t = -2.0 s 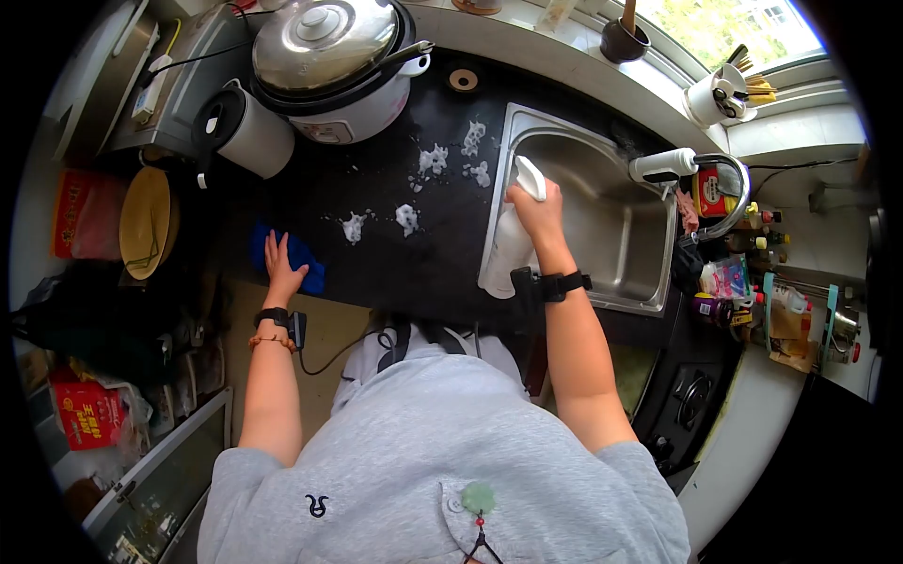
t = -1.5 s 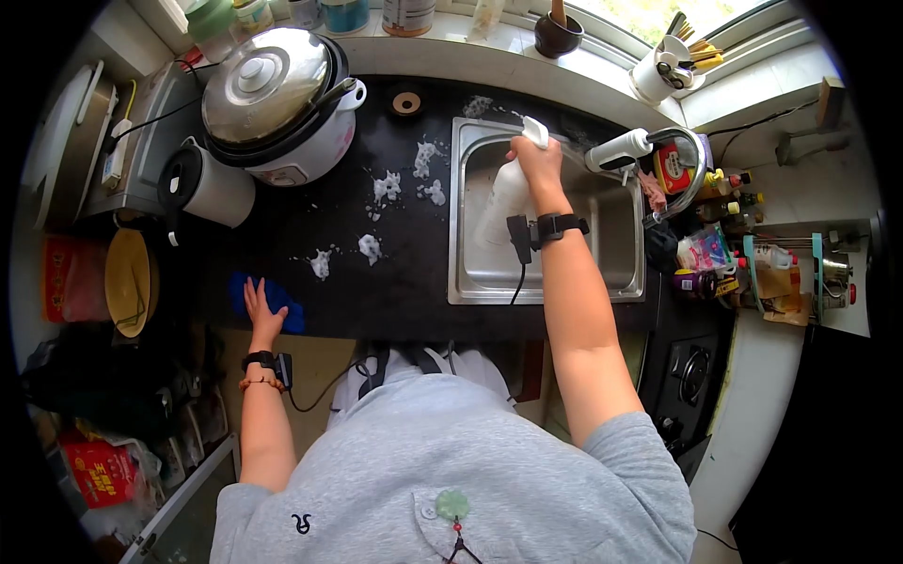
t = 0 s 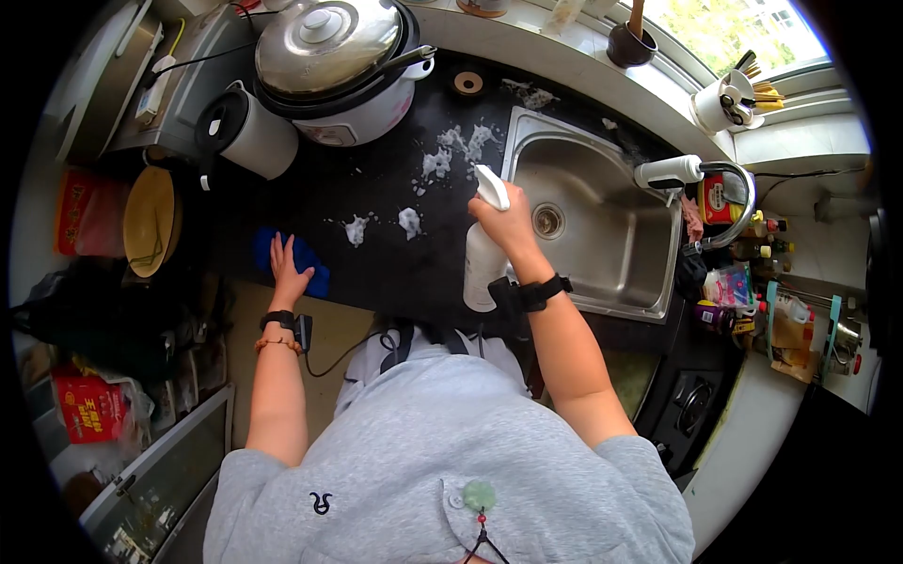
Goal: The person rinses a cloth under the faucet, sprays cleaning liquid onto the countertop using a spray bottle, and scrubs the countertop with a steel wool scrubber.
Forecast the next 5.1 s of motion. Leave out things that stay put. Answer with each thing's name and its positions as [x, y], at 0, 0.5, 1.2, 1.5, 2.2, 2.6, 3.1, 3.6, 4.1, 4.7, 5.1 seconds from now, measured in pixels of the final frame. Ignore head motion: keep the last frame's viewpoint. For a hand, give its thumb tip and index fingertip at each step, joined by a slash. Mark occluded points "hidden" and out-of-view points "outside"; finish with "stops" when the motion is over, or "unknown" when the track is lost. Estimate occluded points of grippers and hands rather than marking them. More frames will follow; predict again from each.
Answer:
white spray bottle: [484, 247] [483, 284] [580, 353] [640, 381] [658, 381] [669, 381] [694, 374] stops
blue cloth: [291, 262] [291, 262] [290, 256] [339, 280] [558, 325] [599, 329] [613, 339] [658, 343] [734, 396] [678, 405] [686, 399]
left hand: [310, 270]/[292, 234] [310, 270]/[293, 234] [297, 258]/[294, 238] [346, 285]/[340, 274] [557, 328]/[559, 318] [603, 347]/[616, 342] [616, 334]/[637, 317] [670, 332]/[680, 325] [739, 403]/[755, 392] [695, 301]/[715, 284] [698, 288]/[702, 285]
right hand: [470, 204]/[477, 201] [463, 274]/[471, 262] [613, 343]/[618, 330] [674, 370]/[682, 360] [692, 372]/[695, 365] [706, 377]/[711, 371] [727, 375]/[733, 375] [714, 378]/[733, 380] [725, 399]/[738, 391] [688, 410]/[696, 409] [732, 386]/[734, 382]

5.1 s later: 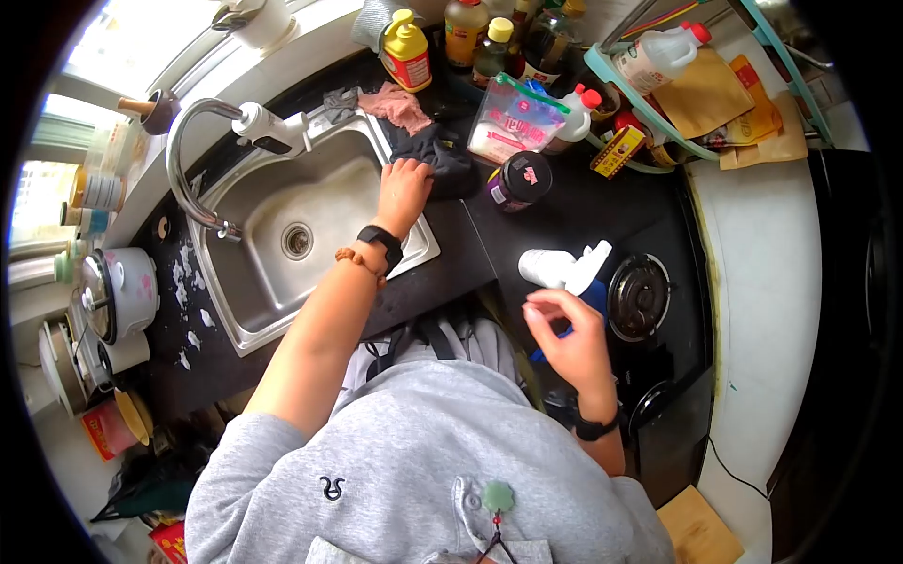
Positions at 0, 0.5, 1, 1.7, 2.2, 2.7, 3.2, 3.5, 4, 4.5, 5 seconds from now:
black cloth: [437, 159] [406, 197] [403, 202] [446, 206] [450, 243] stops
pink cloth: [394, 106] [394, 106] [394, 106] [394, 106] [382, 106] [393, 129] [414, 124] [419, 165] [438, 193] stops
yellow and red dish soap bottle with silver pad: [405, 54] [405, 54] [405, 54] [405, 54] [405, 54] [405, 54] [405, 54] [405, 54] [405, 54] [400, 51] [380, 91]
left hand: [427, 182]/[428, 174] [360, 251]/[361, 247] [357, 264]/[357, 256] [350, 282]/[347, 274] [338, 297]/[333, 286] stops
right hand: [531, 310]/[533, 298] [420, 242]/[419, 222] [389, 254]/[385, 241] [448, 225]/[454, 214] [400, 106]/[401, 98] [436, 117]/[442, 117] [428, 153]/[435, 146] [445, 198]/[450, 190] [411, 132]/[434, 101] [387, 54]/[419, 35] [369, 99]/[403, 79]

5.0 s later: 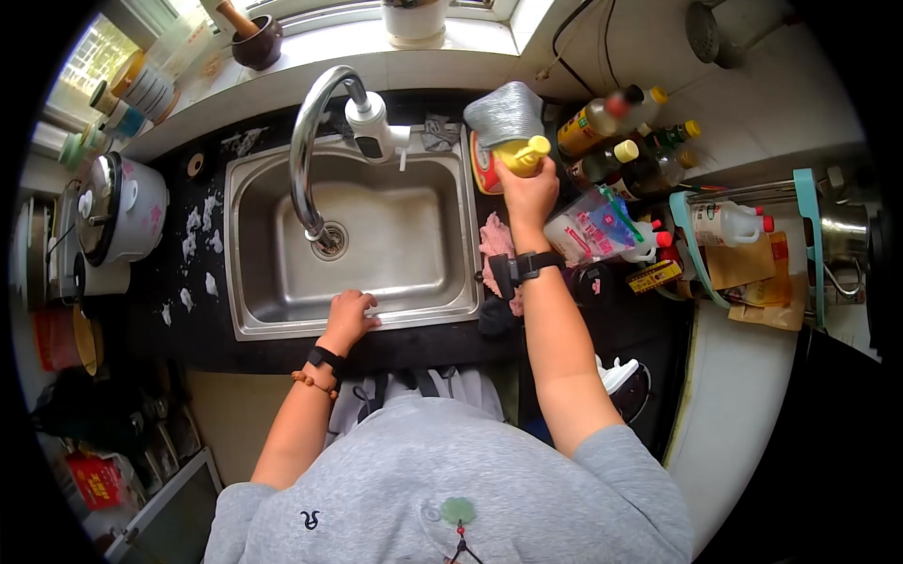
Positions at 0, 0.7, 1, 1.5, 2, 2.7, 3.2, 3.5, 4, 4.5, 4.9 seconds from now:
pink cloth: [498, 251] [498, 251] [498, 251] [498, 251] [498, 251] [498, 251] [499, 255] [517, 257] [521, 177] [518, 141] [505, 148]
yellow and red dish soap bottle with silver pad: [504, 152] [546, 187] [586, 221] [715, 330] [664, 337] [650, 323] stops
left hand: [378, 323]/[374, 305] [375, 323]/[373, 304] [391, 311]/[391, 293] [405, 312]/[403, 308] [415, 320]/[414, 317] [407, 324]/[406, 320] [412, 324]/[414, 316] [393, 328]/[393, 319] [390, 300]/[387, 296] stops
right hand: [498, 160]/[533, 155] [545, 188]/[580, 184] [591, 243]/[623, 232] [724, 364]/[743, 361] [670, 351]/[688, 348] [664, 396]/[677, 385] [514, 285]/[521, 268] [537, 247]/[540, 242] [510, 171]/[522, 149] [498, 127]/[508, 111] [492, 141]/[487, 118]

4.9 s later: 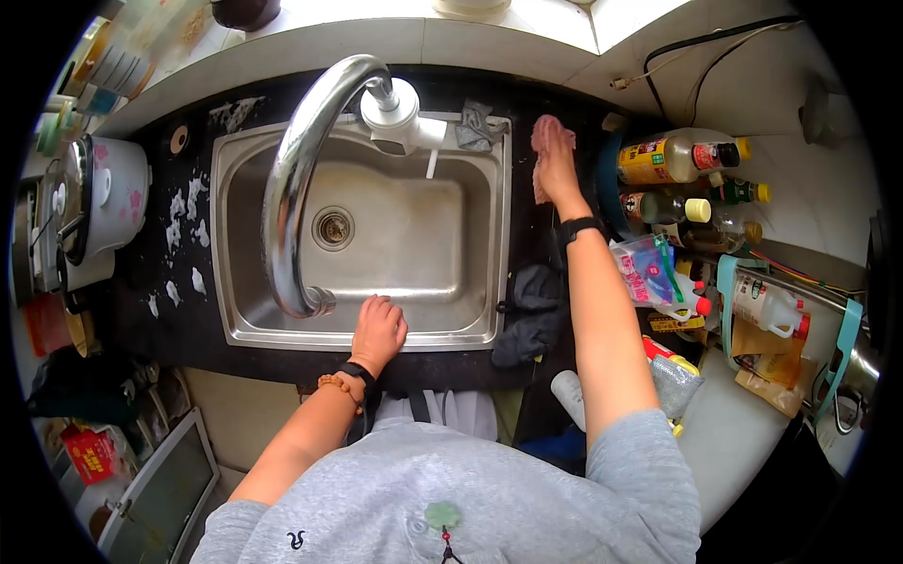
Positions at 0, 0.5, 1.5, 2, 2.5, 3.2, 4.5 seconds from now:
black cloth: [529, 314] [529, 314] [529, 314] [529, 314] [529, 314] [529, 314] [532, 258]
pink cloth: [549, 149] [557, 175] [558, 221] [579, 169] [548, 139] [527, 229] [408, 232]
right hand: [540, 146]/[540, 118] [551, 173]/[558, 141] [565, 213]/[563, 192] [561, 160]/[582, 137] [536, 141]/[531, 105] [522, 262]/[511, 220] [545, 265]/[553, 244]

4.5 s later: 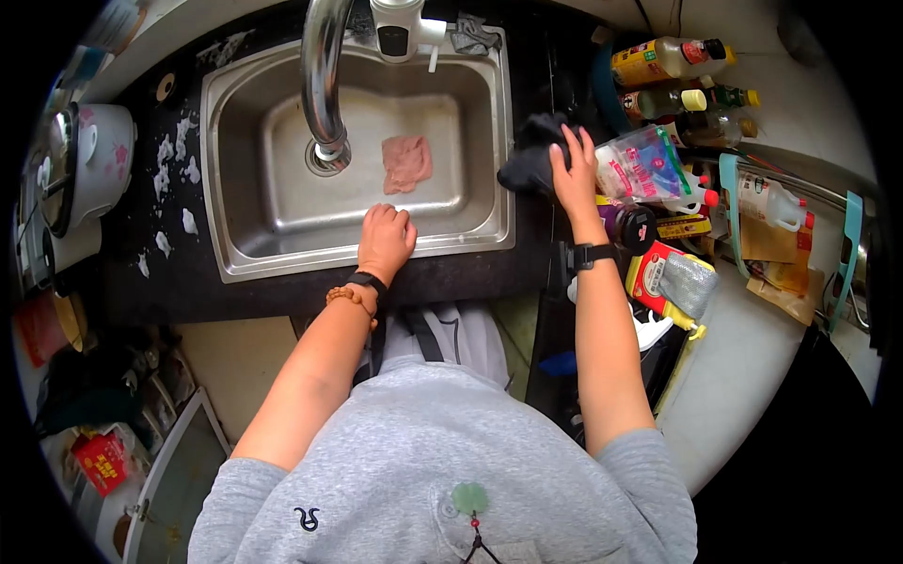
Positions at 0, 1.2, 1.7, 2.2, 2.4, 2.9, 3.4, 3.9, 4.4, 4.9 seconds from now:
black cloth: [536, 158] [413, 180] stops
small gray cloth: [473, 35] [469, 35] [457, 116] [444, 176] stops
left hand: [409, 223]/[404, 222] [408, 223]/[403, 222] [409, 223]/[404, 223] [408, 223]/[403, 224] [409, 224]/[403, 226] [411, 224]/[403, 227] [410, 223]/[402, 227] [409, 222]/[402, 226] [362, 196]/[352, 192] [323, 96]/[326, 66]
right hand: [554, 152]/[559, 134] [473, 49]/[477, 19] [462, 133]/[463, 125] [504, 90]/[514, 70] [471, 134]/[482, 103] [630, 257]/[650, 237] [699, 295]/[717, 285] [707, 304]/[729, 298] [537, 245]/[550, 208] [433, 248]/[441, 210]

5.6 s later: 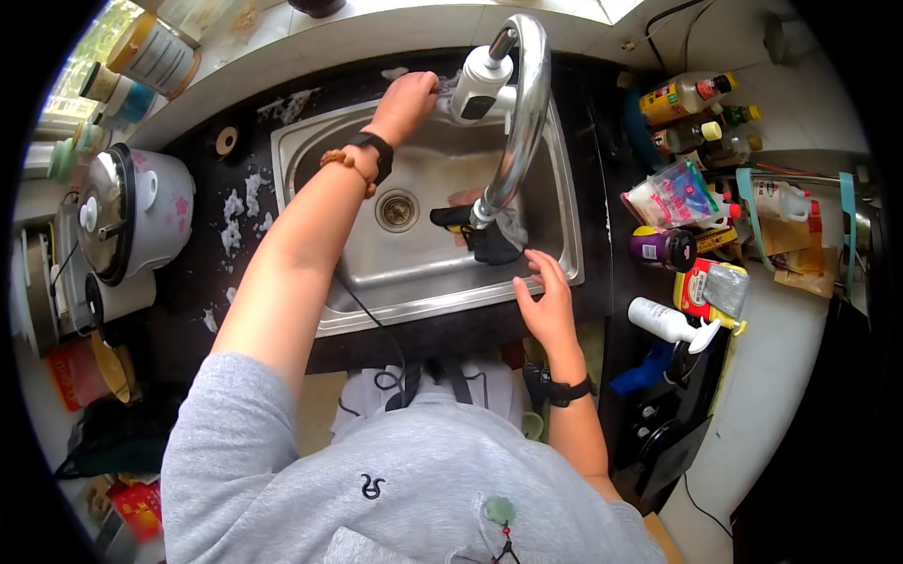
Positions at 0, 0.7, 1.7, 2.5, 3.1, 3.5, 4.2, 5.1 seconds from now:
steel wool scrubber: [439, 93] [390, 264] [222, 336] [238, 271] [248, 285] [244, 252] [253, 297] [237, 241]
left hand: [435, 95]/[433, 82] [391, 268]/[381, 240] [232, 352]/[234, 338] [248, 292]/[249, 272] [261, 311]/[257, 280] [261, 290]/[258, 257] [266, 325]/[265, 294] [255, 271]/[250, 242]
right hand: [518, 281]/[526, 252] [410, 280]/[398, 247] [250, 364]/[237, 348] [268, 293]/[255, 271] [270, 307]/[264, 279] [271, 288]/[262, 256] [285, 329]/[274, 297] [263, 272]/[255, 240]

